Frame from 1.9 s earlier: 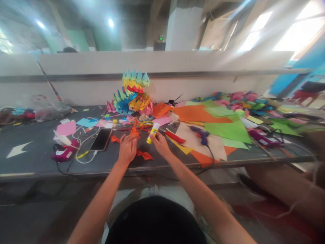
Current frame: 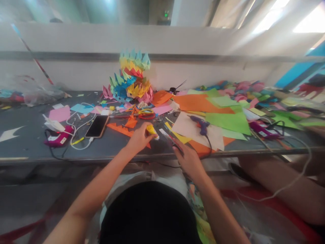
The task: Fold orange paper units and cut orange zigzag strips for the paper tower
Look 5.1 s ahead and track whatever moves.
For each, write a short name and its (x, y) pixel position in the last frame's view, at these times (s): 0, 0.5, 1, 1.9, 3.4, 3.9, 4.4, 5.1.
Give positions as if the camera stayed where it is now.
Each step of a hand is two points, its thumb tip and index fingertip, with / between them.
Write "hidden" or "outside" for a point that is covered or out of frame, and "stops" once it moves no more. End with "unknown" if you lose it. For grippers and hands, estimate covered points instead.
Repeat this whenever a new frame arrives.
red utility knife: (173, 142) (166, 147) (165, 148) (169, 149) (166, 147) (168, 148) (169, 149) (173, 149)
left hand: (156, 135)/(152, 126) (158, 134)/(156, 124) (159, 135)/(158, 126) (154, 134)/(156, 124) (158, 135)/(154, 126) (157, 132)/(160, 124) (157, 131)/(159, 125) (157, 131)/(157, 127)
right hand: (175, 148)/(171, 139) (168, 153)/(165, 143) (167, 156)/(166, 145) (169, 155)/(168, 144) (170, 156)/(168, 145) (171, 155)/(169, 144) (172, 155)/(170, 144) (174, 152)/(171, 142)

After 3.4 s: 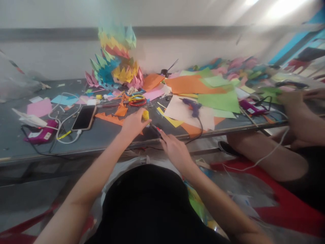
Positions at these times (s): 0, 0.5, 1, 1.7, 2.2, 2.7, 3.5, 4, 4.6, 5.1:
yellow glue stick: (146, 117) (148, 119) (148, 118) (147, 117) (136, 125) (141, 123) (146, 123) stops
red utility knife: (158, 131) (160, 132) (162, 133) (166, 133) (171, 131) (167, 132) (161, 132) (161, 130) (160, 130) (159, 133)
left hand: (150, 121)/(146, 112) (148, 117)/(152, 109) (148, 116)/(150, 109) (148, 116)/(148, 112) (136, 127)/(134, 125) (136, 127)/(139, 123) (143, 127)/(142, 121) stops
right hand: (163, 140)/(161, 130) (164, 138)/(162, 129) (165, 138)/(163, 128) (166, 135)/(164, 126) (166, 139)/(167, 132) unknown

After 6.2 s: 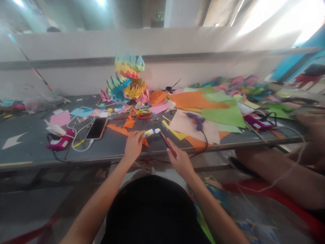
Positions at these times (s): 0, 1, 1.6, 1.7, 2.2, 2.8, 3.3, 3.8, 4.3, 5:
yellow glue stick: (148, 133) (146, 138) (143, 139) (143, 140) (144, 138) stops
red utility knife: (168, 144) (166, 149) (164, 152) (164, 152) (165, 152) (167, 152) (166, 155) (177, 157) (174, 145) (159, 136)
small white glue stick piece: (157, 131) (154, 133) (152, 135) (152, 135) (153, 134) (154, 133) (159, 131) (166, 129) (159, 131) (152, 134)
left hand: (144, 135)/(146, 131) (151, 141)/(147, 133) (147, 140)/(145, 138) (146, 140)/(146, 138) (146, 140)/(146, 140) (146, 140)/(144, 138) (145, 138)/(143, 136) stops
right hand: (168, 149)/(167, 139) (165, 154)/(163, 144) (162, 158)/(160, 147) (162, 158)/(160, 147) (164, 157)/(163, 147) (166, 157)/(164, 147) (169, 154)/(163, 151) (176, 154)/(169, 152) (171, 148)/(171, 143) (156, 137)/(154, 130)

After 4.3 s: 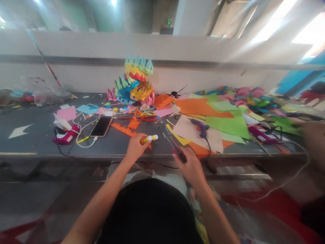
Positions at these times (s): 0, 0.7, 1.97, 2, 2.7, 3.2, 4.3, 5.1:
red utility knife: (177, 150) (163, 140) (171, 156) (171, 156) (170, 159) (169, 160) (168, 159) (172, 160)
small white glue stick piece: (164, 135) (156, 136) (155, 145) stops
left hand: (149, 141)/(148, 138) (149, 140)/(149, 139) (155, 147)/(153, 145) stops
right hand: (175, 153)/(174, 147) (160, 140)/(159, 133) (171, 161)/(170, 151) (172, 162)/(170, 151) (170, 164)/(167, 154) (170, 165)/(166, 155) (170, 164)/(164, 155) (173, 165)/(168, 155)

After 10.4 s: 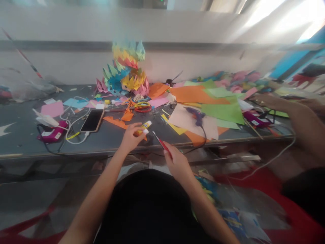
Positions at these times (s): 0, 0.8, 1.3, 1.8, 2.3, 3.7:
red utility knife: (164, 146) (167, 128) (167, 128) hidden hidden hidden
small white glue stick piece: (146, 131) (148, 130) (160, 125) (160, 127) (162, 125) (159, 127)
right hand: (167, 150)/(163, 141) (149, 131)/(145, 128) (162, 124)/(160, 121) (159, 127)/(158, 122) (162, 126)/(162, 122) (160, 128)/(159, 122)

